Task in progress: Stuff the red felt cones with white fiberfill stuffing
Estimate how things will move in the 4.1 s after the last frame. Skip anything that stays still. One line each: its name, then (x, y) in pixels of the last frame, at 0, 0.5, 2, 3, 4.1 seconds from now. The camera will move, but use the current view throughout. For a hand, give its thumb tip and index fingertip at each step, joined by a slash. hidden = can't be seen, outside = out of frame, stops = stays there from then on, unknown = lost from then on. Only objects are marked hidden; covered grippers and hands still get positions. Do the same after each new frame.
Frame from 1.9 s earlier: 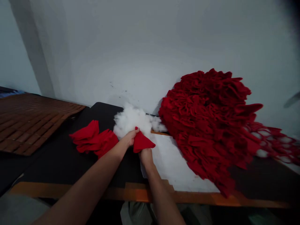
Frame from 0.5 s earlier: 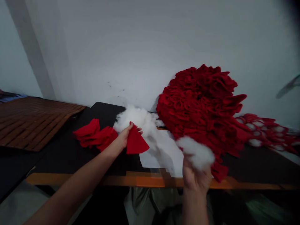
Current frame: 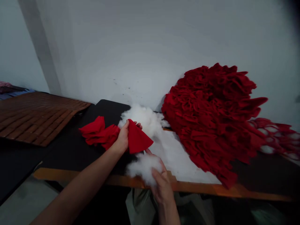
red felt cone: (138, 139) (143, 134) (151, 148) (148, 150) (149, 150)
left hand: (130, 120)/(135, 123) (140, 127)/(146, 132) (153, 142)/(159, 138) (152, 138)/(153, 134) (147, 133)/(155, 134)

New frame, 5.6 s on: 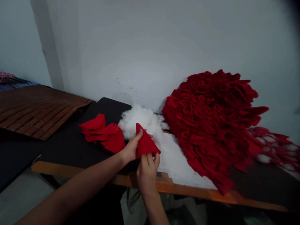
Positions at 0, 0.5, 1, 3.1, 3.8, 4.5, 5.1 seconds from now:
red felt cone: (146, 143) (144, 142) (149, 145) (151, 132) (155, 137) (158, 140) (154, 141)
white fiberfill tuft: hidden hidden hidden hidden (158, 144) (157, 150) (156, 150)
left hand: (142, 129)/(147, 130) (141, 129)/(146, 130) (150, 137)/(152, 135) (151, 123)/(153, 127) (154, 134)/(160, 137) (153, 138)/(153, 135) (147, 147)/(152, 140)
right hand: (143, 158)/(138, 150) (142, 158)/(137, 148) (145, 154)/(141, 143) unknown

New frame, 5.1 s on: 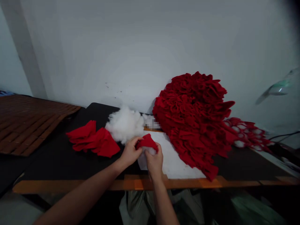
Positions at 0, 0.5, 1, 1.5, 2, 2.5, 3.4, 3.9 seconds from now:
red felt cone: (147, 142) (148, 141) (146, 144) (143, 142) (143, 145) (145, 143) (144, 148) (146, 148)
white fiberfill tuft: (149, 151) (152, 150) (145, 155) (144, 153) (142, 154) (146, 148) (143, 155) (145, 155)

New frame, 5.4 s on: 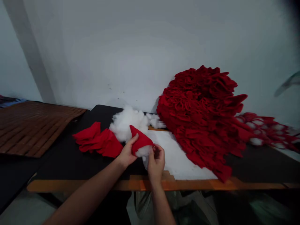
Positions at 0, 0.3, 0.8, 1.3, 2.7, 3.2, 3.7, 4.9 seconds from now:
left hand: (137, 133)/(142, 136) (139, 136)/(139, 135) (141, 137)/(140, 135) (147, 144)/(144, 135) (143, 137)/(142, 135) (145, 142)/(144, 138) (147, 143)/(145, 140) (148, 144)/(143, 137)
right hand: (153, 150)/(155, 145) (144, 154)/(144, 143) (146, 154)/(146, 146) (150, 156)/(153, 150) (146, 154)/(144, 148) (143, 157)/(140, 148) (145, 157)/(139, 149) (149, 152)/(150, 149)

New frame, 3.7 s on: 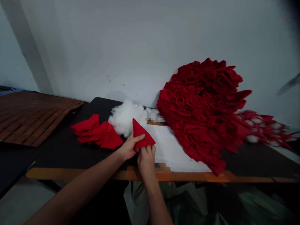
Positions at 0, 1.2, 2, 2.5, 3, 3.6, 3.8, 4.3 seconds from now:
red felt cone: (142, 136) (143, 136) (191, 208) hidden hidden hidden hidden hidden
white fiberfill tuft: hidden hidden hidden hidden hidden hidden (135, 131) (157, 129)
left hand: (145, 136)/(144, 133) (146, 137)/(142, 130) outside/(167, 183) outside/(153, 216) (119, 153)/(124, 145) (128, 136)/(137, 130) (131, 133)/(135, 132) (132, 134)/(139, 126)
right hand: (143, 150)/(138, 142) (147, 145)/(149, 142) (196, 222)/(193, 215) unknown

